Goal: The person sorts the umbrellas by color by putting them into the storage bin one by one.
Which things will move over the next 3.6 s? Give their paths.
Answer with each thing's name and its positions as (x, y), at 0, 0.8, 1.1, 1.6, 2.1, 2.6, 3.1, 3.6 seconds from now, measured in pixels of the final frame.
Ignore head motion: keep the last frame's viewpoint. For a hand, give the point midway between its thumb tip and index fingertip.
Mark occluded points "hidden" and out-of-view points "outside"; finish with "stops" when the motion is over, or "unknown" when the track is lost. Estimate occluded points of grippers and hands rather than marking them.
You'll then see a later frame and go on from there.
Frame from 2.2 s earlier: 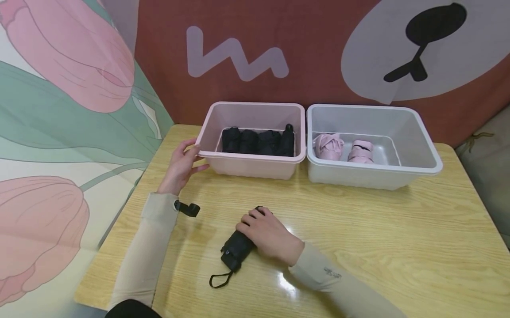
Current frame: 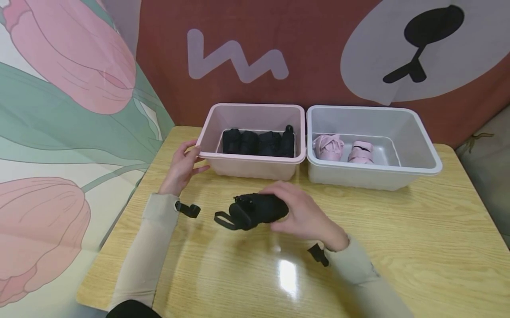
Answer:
black folded umbrella: (261, 209) (297, 162) (314, 146) (317, 126) (299, 116) (287, 120) (282, 120) (262, 144)
right hand: (266, 210) (295, 169) (308, 153) (313, 129) (301, 117) (291, 119) (286, 120) unknown

